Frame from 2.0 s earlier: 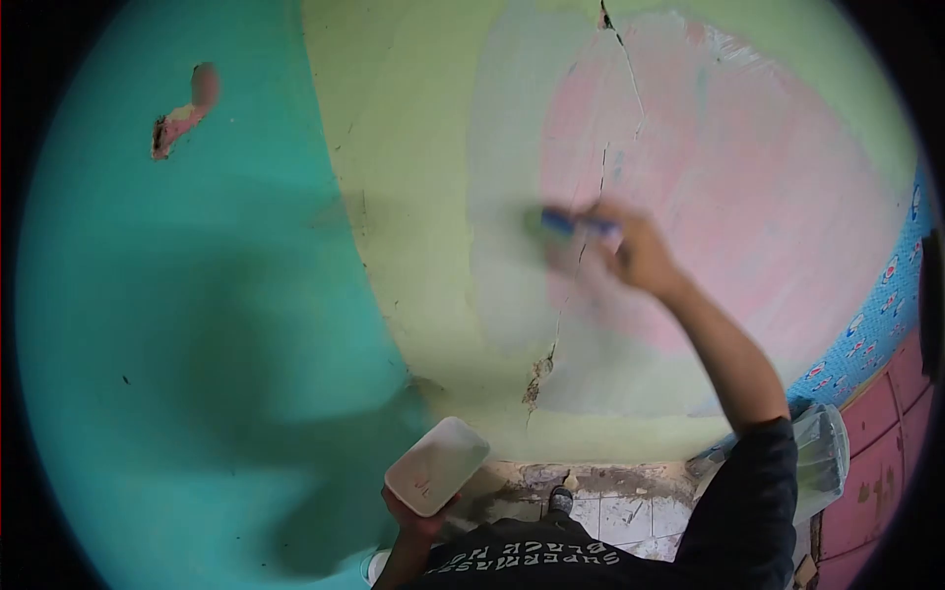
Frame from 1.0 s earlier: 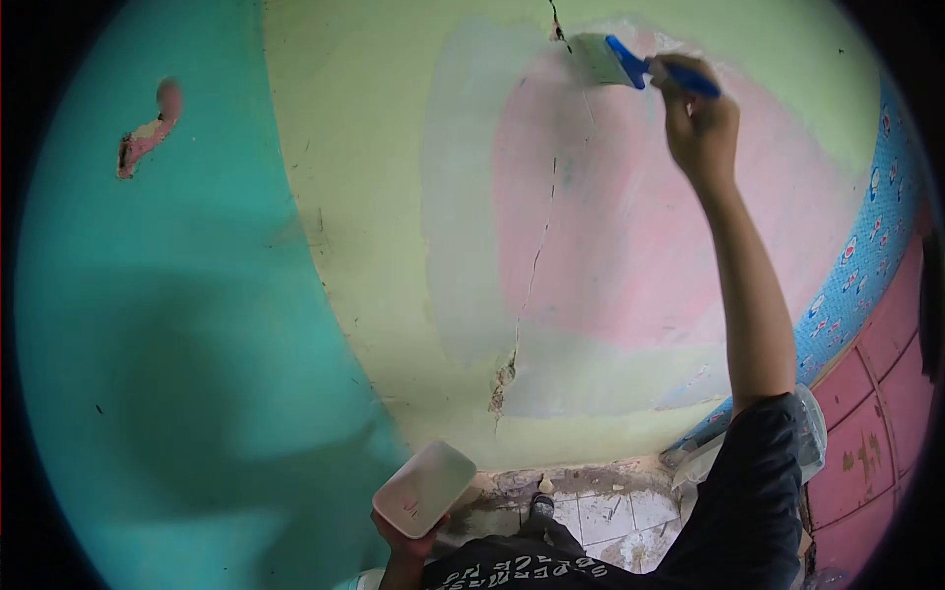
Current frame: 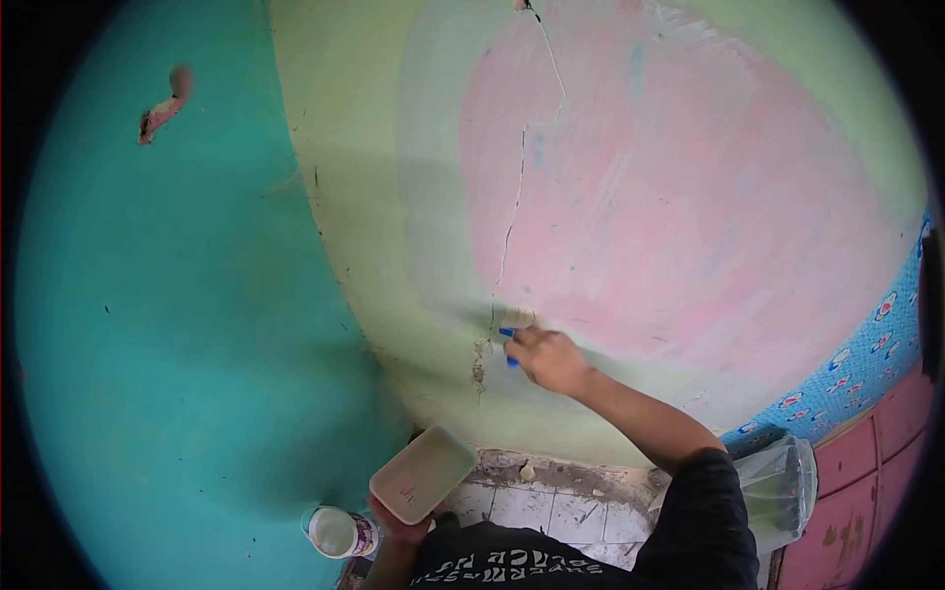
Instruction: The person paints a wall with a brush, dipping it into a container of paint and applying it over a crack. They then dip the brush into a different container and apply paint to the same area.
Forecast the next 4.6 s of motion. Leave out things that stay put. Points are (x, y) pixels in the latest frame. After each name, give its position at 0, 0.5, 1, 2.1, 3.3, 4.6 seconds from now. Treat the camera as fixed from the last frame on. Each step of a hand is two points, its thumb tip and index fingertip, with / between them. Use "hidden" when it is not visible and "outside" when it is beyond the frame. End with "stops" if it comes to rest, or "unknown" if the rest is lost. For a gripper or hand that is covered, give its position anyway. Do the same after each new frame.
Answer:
blue-handled paintbrush: (512, 335) (690, 98) (621, 237) (617, 393) (557, 453) (554, 409)
white rectangular plastic paint container: (424, 475) (456, 478) (470, 473) (493, 444) (529, 469) (481, 445)
left hand: (379, 484)/(407, 463) (406, 485)/(440, 467) (421, 484)/(455, 462) (433, 462)/(466, 432) (475, 461)/(517, 445) (421, 445)/(464, 429)
right hand: (524, 361)/(514, 348) (694, 147)/(696, 120) (635, 240)/(626, 225) (649, 388)/(646, 382) (571, 437)/(576, 430) (594, 398)/(588, 393)

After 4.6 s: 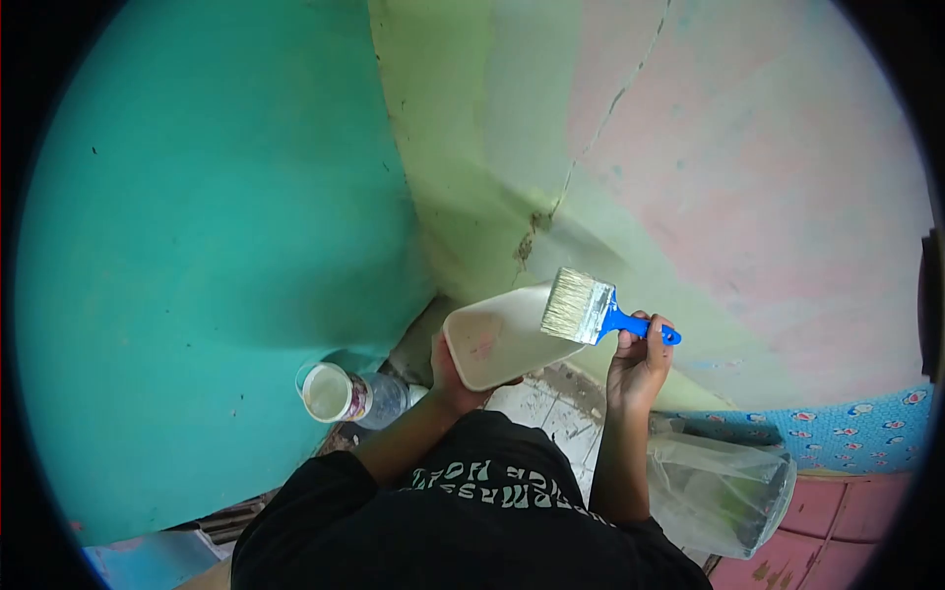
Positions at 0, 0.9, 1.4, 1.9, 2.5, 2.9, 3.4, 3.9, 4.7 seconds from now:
blue-handled paintbrush: (611, 319) outside hidden hidden hidden outside outside outside outside
white rectangular plastic paint container: (514, 335) (412, 255) (397, 253) (389, 258) (397, 258) (394, 254) (393, 262) (377, 270) (378, 271)
left hand: (445, 317)/(499, 310) (351, 244)/(403, 238) (339, 247)/(384, 237) (331, 253)/(377, 244) (340, 248)/(388, 242) (337, 248)/(385, 239) (336, 251)/(383, 243) (320, 263)/(367, 250) (320, 263)/(365, 250)
right hand: (660, 322)/(655, 315) outside unknown

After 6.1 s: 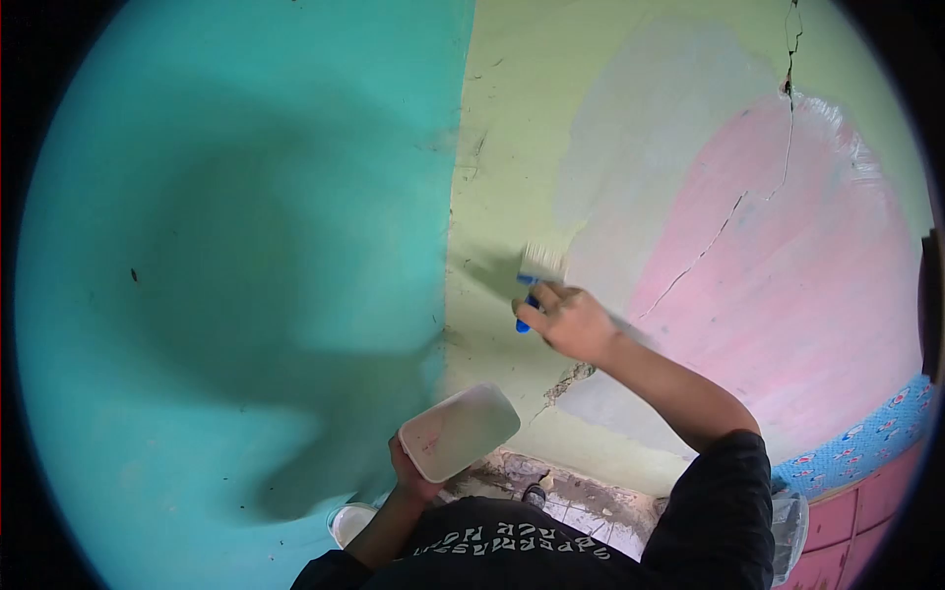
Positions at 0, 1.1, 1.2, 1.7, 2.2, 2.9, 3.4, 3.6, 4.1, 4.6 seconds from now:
blue-handled paintbrush: (534, 286) (621, 121) (569, 210) (621, 135) (663, 146) (720, 119) (647, 214) (808, 102) (566, 345) (640, 393)
white rectangular plastic paint container: (459, 432) (462, 437) (459, 437) (462, 440) (455, 437) (461, 437) (462, 438) (461, 441) (469, 439) (524, 429)
left hand: (396, 426)/(441, 412) (399, 429)/(445, 416) (397, 430)/(442, 415) (400, 432)/(445, 417) (393, 432)/(437, 417) (396, 432)/(442, 418) (399, 437)/(442, 420) (398, 435)/(444, 422) (406, 434)/(451, 421) (459, 422)/(502, 408)
right hand: (544, 311)/(528, 298) (624, 169)/(604, 133) (565, 246)/(541, 228) (633, 173)/(617, 147) (671, 162)/(674, 131) (724, 143)/(727, 120) (658, 225)/(656, 196) (819, 101)/(820, 88) (571, 366)/(570, 354) (678, 393)/(674, 386)

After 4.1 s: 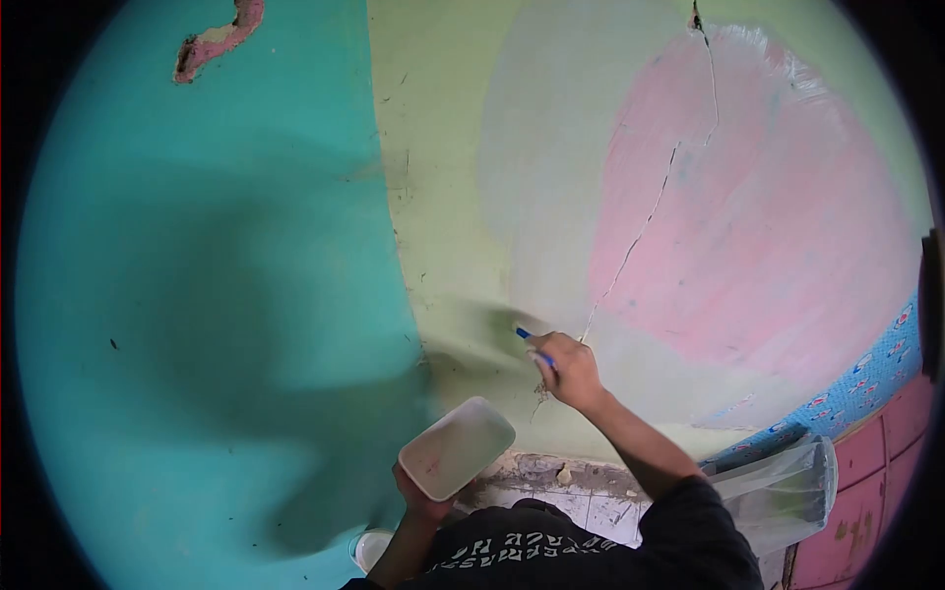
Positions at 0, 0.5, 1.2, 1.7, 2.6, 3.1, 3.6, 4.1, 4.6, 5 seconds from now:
blue-handled paintbrush: (529, 339) (613, 373) (663, 437) (667, 436) (579, 373) (516, 231) (494, 316) (522, 248) (527, 143) (490, 332)
white rectangular plastic paint container: (456, 448) (508, 430) (611, 450) (614, 462) (503, 430) (476, 432) (454, 439) (455, 438) (446, 443) (410, 468)
left hand: (394, 454)/(436, 434) (441, 434)/(482, 413) (557, 449)/(594, 430) (557, 468)/(592, 446) (449, 452)/(477, 428) (411, 433)/(453, 414) (393, 447)/(433, 426) (393, 441)/(436, 422) (383, 446)/(423, 428) (354, 481)/(387, 459)
right hand: (539, 359)/(534, 347) (653, 366)/(648, 359) (688, 416)/(692, 401) (691, 415)/(694, 403) (621, 371)/(622, 364) (535, 247)/(530, 233) (507, 358)/(482, 339) (525, 288)/(504, 270) (549, 168)/(535, 136) (502, 345)/(486, 329)

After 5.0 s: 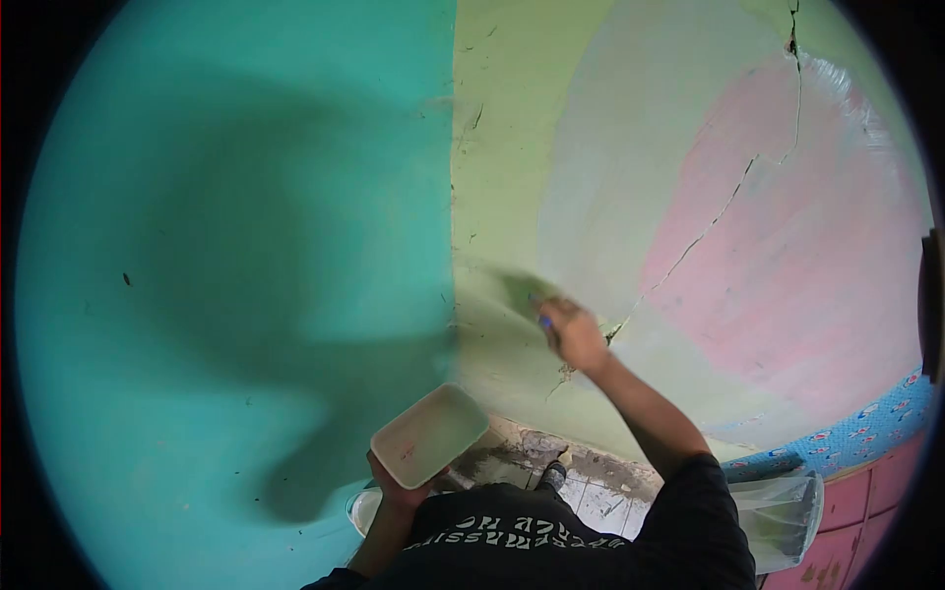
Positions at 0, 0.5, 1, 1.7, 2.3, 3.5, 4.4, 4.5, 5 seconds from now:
blue-handled paintbrush: (537, 307) (546, 296) (608, 219) (577, 285) (583, 294) (577, 322) (542, 345) (549, 322) (538, 342)
white rectangular plastic paint container: (430, 435) (424, 425) (434, 427) (441, 433) stops
left hand: (370, 443)/(407, 423) (418, 456)/(404, 415) (410, 457)/(406, 419) (405, 453)/(423, 423) (411, 445)/(434, 423) (390, 432)/(432, 417) (427, 458)/(420, 425) (446, 462)/(425, 427) (431, 465)/(424, 422)
right hand: (547, 322)/(534, 303) (544, 329)/(525, 311) (608, 264)/(596, 237) (568, 324)/(556, 304) (577, 328)/(567, 314) (574, 354)/(563, 339) (543, 357)/(536, 344) (554, 331)/(545, 315) (543, 360)/(531, 347)

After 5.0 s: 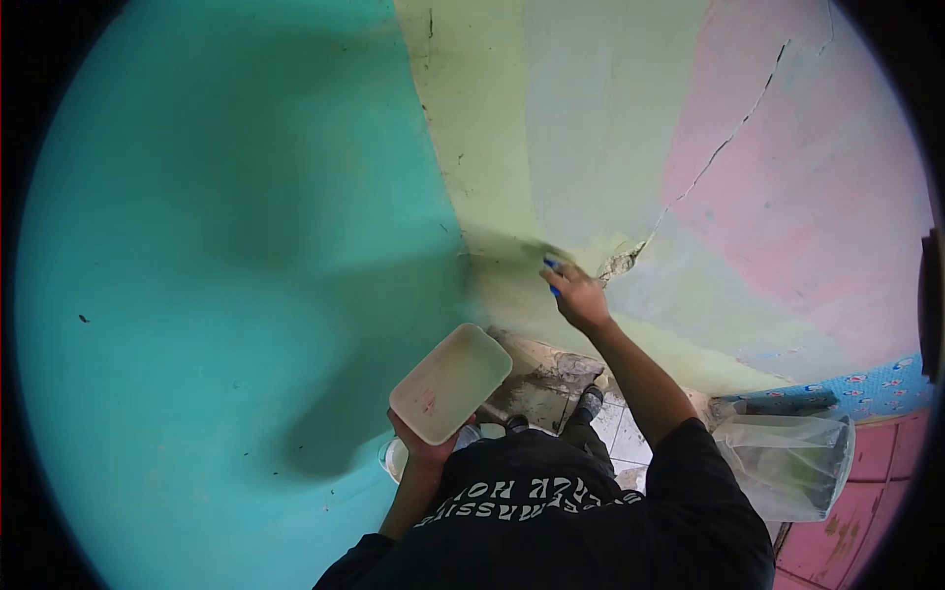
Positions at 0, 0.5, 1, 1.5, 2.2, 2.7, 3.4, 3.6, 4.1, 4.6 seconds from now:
blue-handled paintbrush: (552, 267) (544, 274) (551, 263) (624, 247) (584, 278) (647, 273) (638, 359) (629, 369) (657, 382) (688, 367)
white rectangular plastic paint container: (450, 383) (443, 385) (447, 382) (462, 375) (462, 376) (469, 373) (555, 350) (578, 362) (614, 378) (616, 387)
left hand: (436, 422)/(430, 372) (385, 401)/(428, 375) (386, 397)/(429, 371) (400, 383)/(445, 362) (402, 390)/(445, 366) (405, 376)/(451, 356) (487, 337)/(533, 325) (519, 347)/(570, 337) (548, 371)/(601, 354) (557, 387)/(601, 364)
right hand: (560, 287)/(545, 274) (551, 294)/(537, 280) (559, 285)/(547, 270) (622, 278)/(619, 267) (592, 298)/(589, 286) (655, 297)/(662, 290) (676, 350)/(680, 339) (661, 349)/(668, 339) (675, 358)/(680, 339) (727, 353)/(722, 351)

